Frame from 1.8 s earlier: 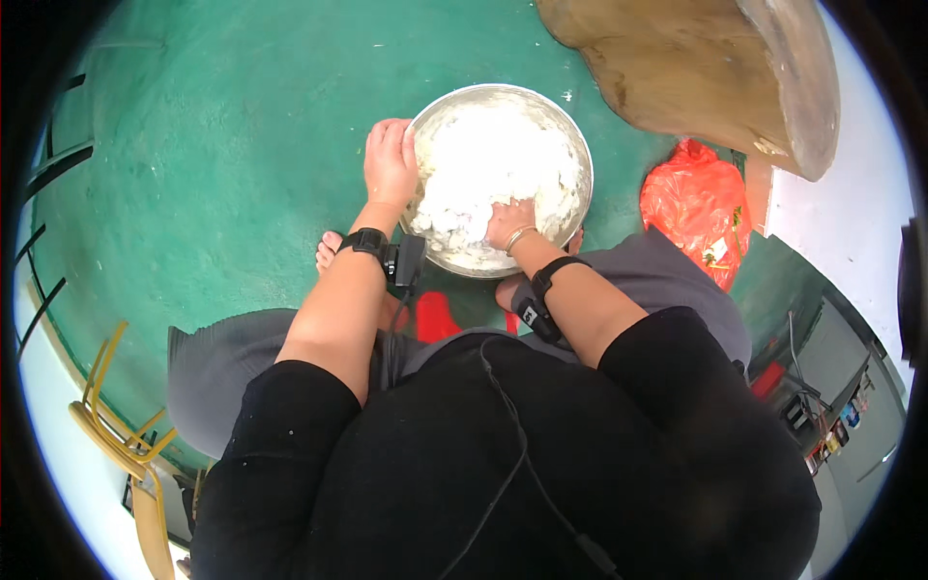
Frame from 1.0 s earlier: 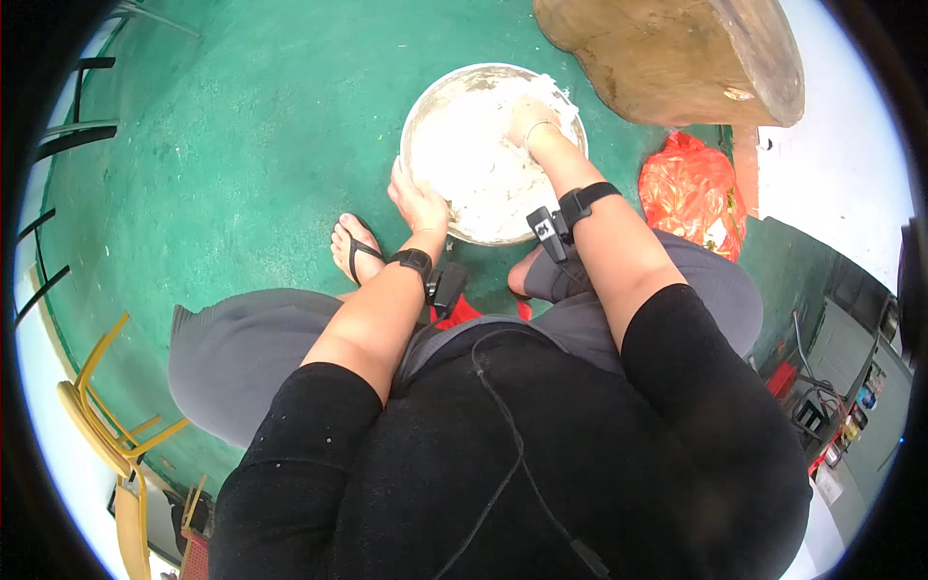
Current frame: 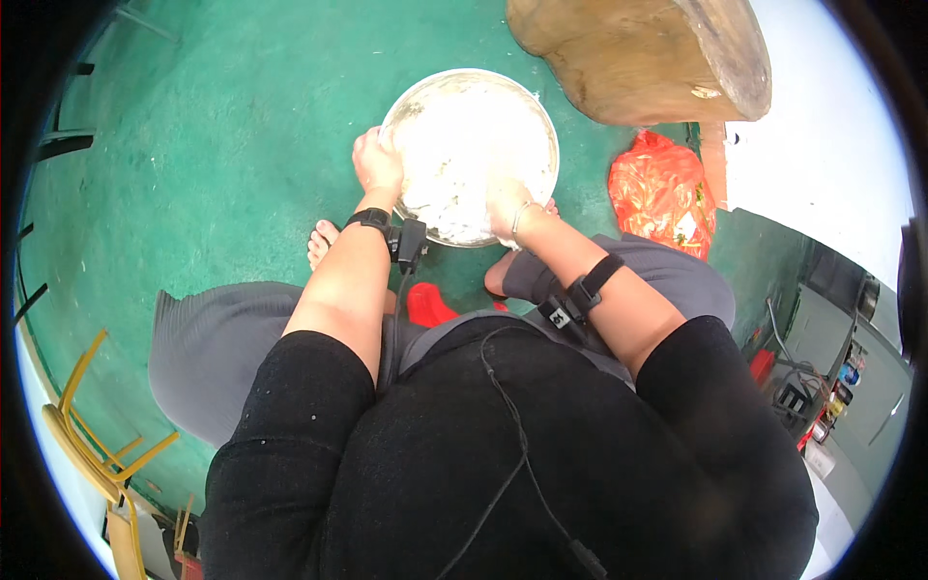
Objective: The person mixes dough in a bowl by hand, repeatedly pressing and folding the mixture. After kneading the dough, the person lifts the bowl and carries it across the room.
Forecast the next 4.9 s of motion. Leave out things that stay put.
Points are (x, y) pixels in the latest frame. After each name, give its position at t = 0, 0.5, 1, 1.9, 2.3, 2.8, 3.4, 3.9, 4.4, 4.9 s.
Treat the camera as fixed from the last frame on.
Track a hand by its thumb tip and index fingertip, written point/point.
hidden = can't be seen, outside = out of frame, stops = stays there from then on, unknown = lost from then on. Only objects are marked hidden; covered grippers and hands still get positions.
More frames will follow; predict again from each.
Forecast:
white flour dough: (470, 161) (472, 160) (473, 158) (479, 156) (467, 155) (472, 158) (473, 156) (468, 161) (469, 159) (467, 140)
left hand: (388, 130)/(383, 128) (391, 139)/(386, 140) (392, 132)/(385, 131) (400, 131)/(394, 130) (396, 126)/(388, 125) (393, 134)/(387, 132) (396, 126)/(390, 125) (392, 128)/(384, 128) (392, 131)/(382, 129) (466, 129)/(443, 92)
right hand: (487, 202)/(486, 177) (465, 197)/(463, 197) (451, 171)/(449, 169) (441, 142)/(450, 132) (484, 175)/(485, 166) (463, 196)/(465, 199) (463, 161)/(461, 155) (499, 207)/(496, 198) (476, 184)/(479, 183) (475, 170)/(472, 159)

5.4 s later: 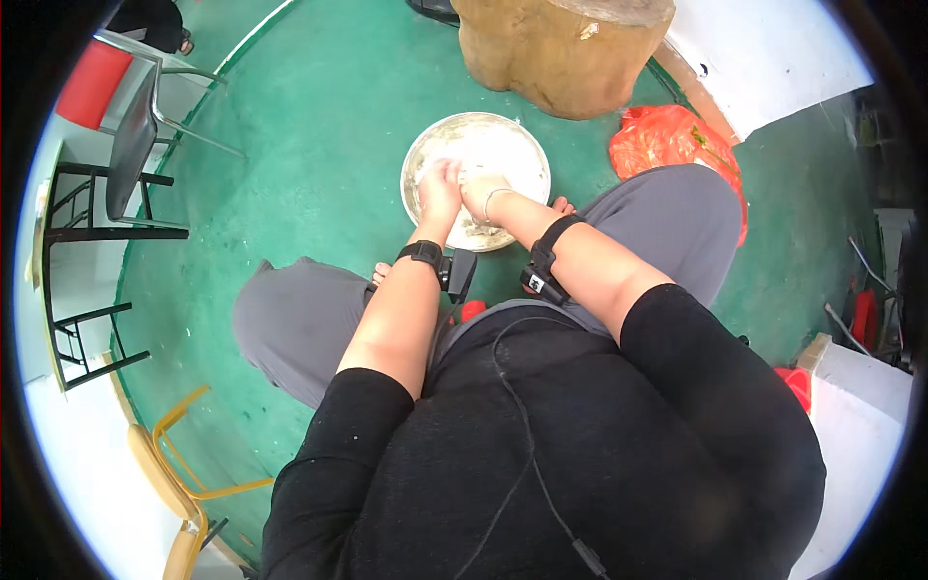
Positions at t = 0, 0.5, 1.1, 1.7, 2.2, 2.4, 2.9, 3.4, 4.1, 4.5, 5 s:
white flour dough: (478, 164) (470, 171) (470, 183) (473, 191) (471, 181) (460, 191) (472, 194) (467, 211) (469, 180) (469, 171) (471, 170)
left hand: (459, 164)/(453, 159) (398, 176)/(416, 178) (447, 189)/(434, 176) (453, 199)/(436, 190) (432, 164)/(431, 171) (414, 178)/(422, 187) (441, 201)/(438, 190) (445, 217)/(442, 206) (429, 184)/(428, 184) (450, 180)/(470, 170) (475, 178)/(484, 172)
right hand: (472, 195)/(469, 186) (469, 204)/(470, 199) (474, 189)/(471, 201) (474, 206)/(477, 203) (492, 171)/(491, 182) (485, 162)/(490, 162) (491, 166)/(491, 160) (470, 185)/(474, 176) (471, 154)/(461, 175) (475, 147)/(449, 163) (481, 146)/(453, 159)

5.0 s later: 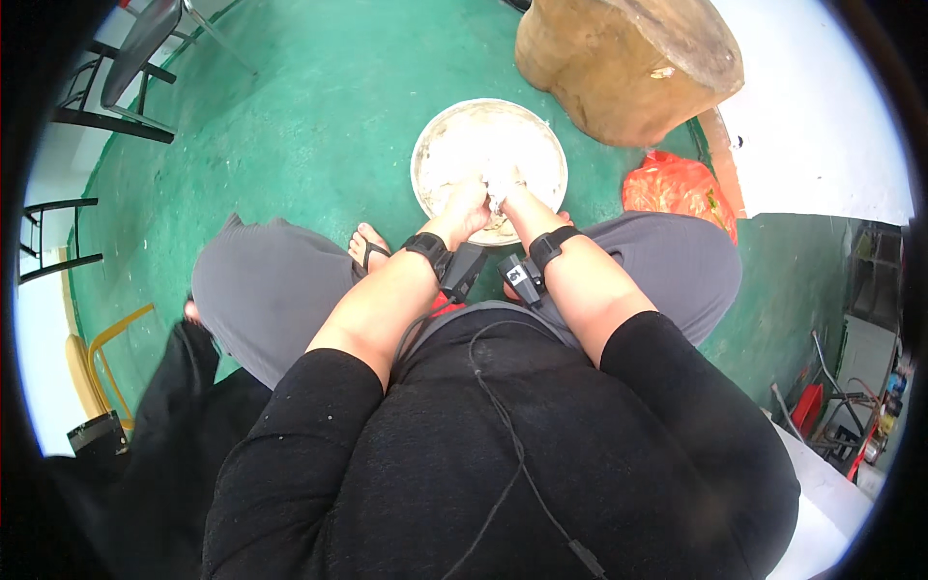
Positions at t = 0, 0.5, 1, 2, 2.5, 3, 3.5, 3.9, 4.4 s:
left hand: (491, 167)/(501, 163) (478, 176)/(476, 171) (443, 170)/(449, 166) (489, 176)/(492, 169) (453, 167)/(460, 163) (487, 172)/(494, 169) (483, 173)/(483, 171) (490, 166)/(498, 162) (502, 169)/(509, 165)
right hand: (509, 137)/(473, 139) (521, 130)/(482, 133) (547, 107)/(497, 111) (543, 125)/(495, 132) (564, 111)/(508, 115) (557, 122)/(503, 124) (552, 125)/(504, 128) (549, 128)/(521, 119) (543, 136)/(507, 139)

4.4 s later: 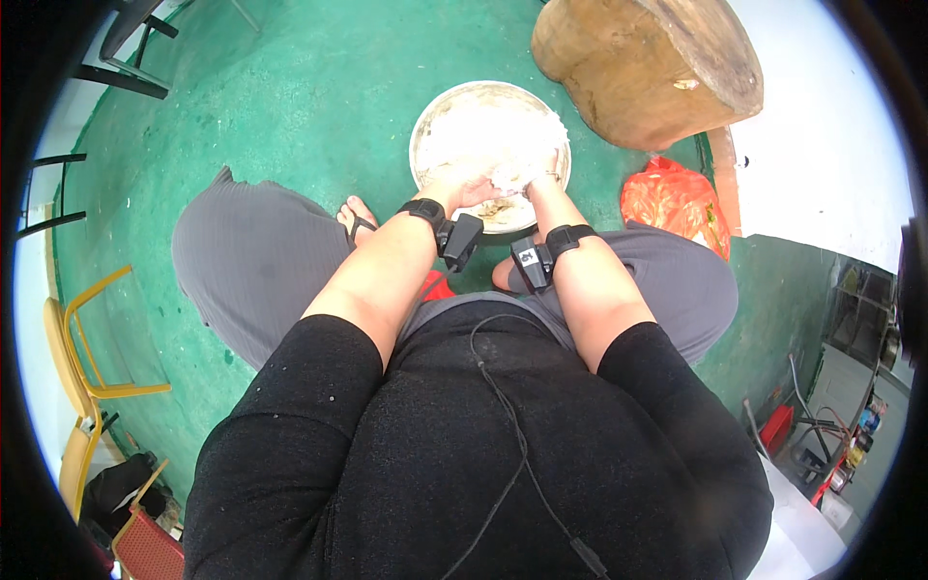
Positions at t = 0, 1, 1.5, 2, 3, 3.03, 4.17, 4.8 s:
left hand: (510, 156)/(517, 154) (510, 166)/(513, 158) (510, 170)/(512, 162) (496, 149)/(501, 147) (484, 154)/(485, 151) (486, 157)/(487, 153) (466, 124)/(487, 128) (470, 122)/(495, 132)
right hand: (554, 129)/(516, 126) (540, 130)/(508, 134) (542, 136)/(514, 140) (510, 157)/(514, 151) (490, 180)/(491, 172) (491, 182)/(493, 174) (505, 144)/(496, 143) (518, 145)/(505, 141)

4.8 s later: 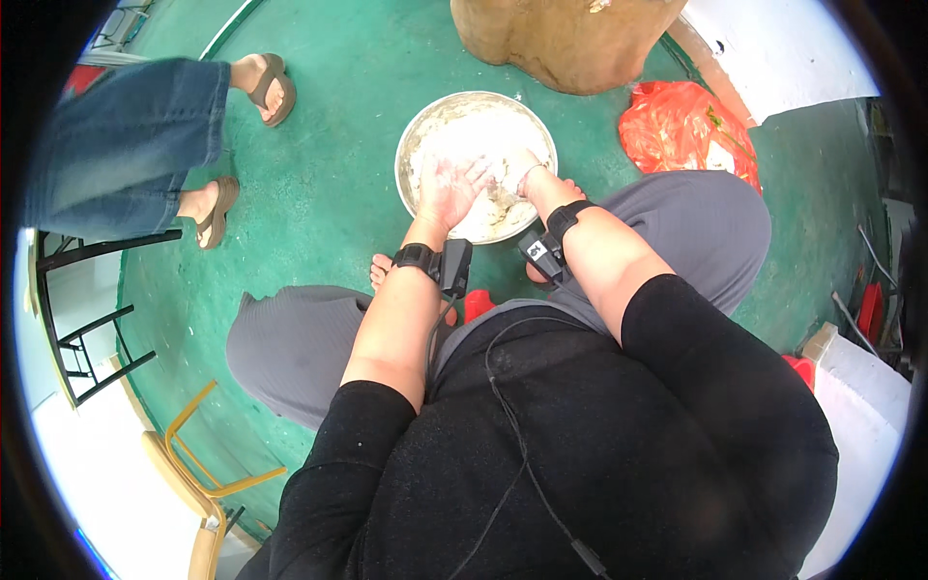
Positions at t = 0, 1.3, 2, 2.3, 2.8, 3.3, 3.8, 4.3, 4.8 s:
left hand: (436, 149)/(467, 143) (425, 168)/(435, 167) (422, 171)/(432, 168) (445, 168)/(452, 163) (462, 152)/(470, 145) (466, 156)/(465, 147) (466, 151)/(480, 165) (456, 141)/(465, 161) (438, 149)/(455, 142)
right hand: (498, 143)/(485, 145) (501, 142)/(492, 145) (501, 145)/(490, 149) (481, 154)/(470, 153) unknown

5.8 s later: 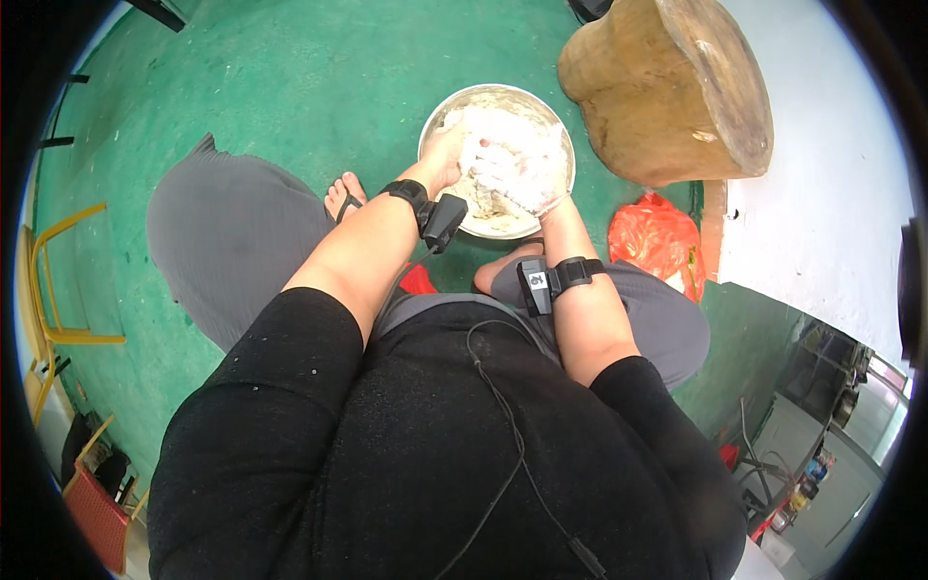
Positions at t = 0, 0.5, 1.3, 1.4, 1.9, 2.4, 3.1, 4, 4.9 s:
left hand: (467, 119)/(476, 124) (518, 133)/(520, 136) (509, 158)/(511, 161) (497, 164)/(495, 165) (512, 169)/(510, 165) (463, 133)/(479, 138) (508, 146)/(513, 145) (506, 147)/(523, 180) (462, 116)/(472, 127)
right hand: (529, 135)/(489, 133) (526, 142)/(507, 143) (539, 132)/(493, 133) (537, 131)/(492, 131) (522, 145)/(503, 148) (533, 137)/(504, 130) (506, 150)/(515, 156) (517, 159)/(514, 160) (486, 140)/(499, 121)

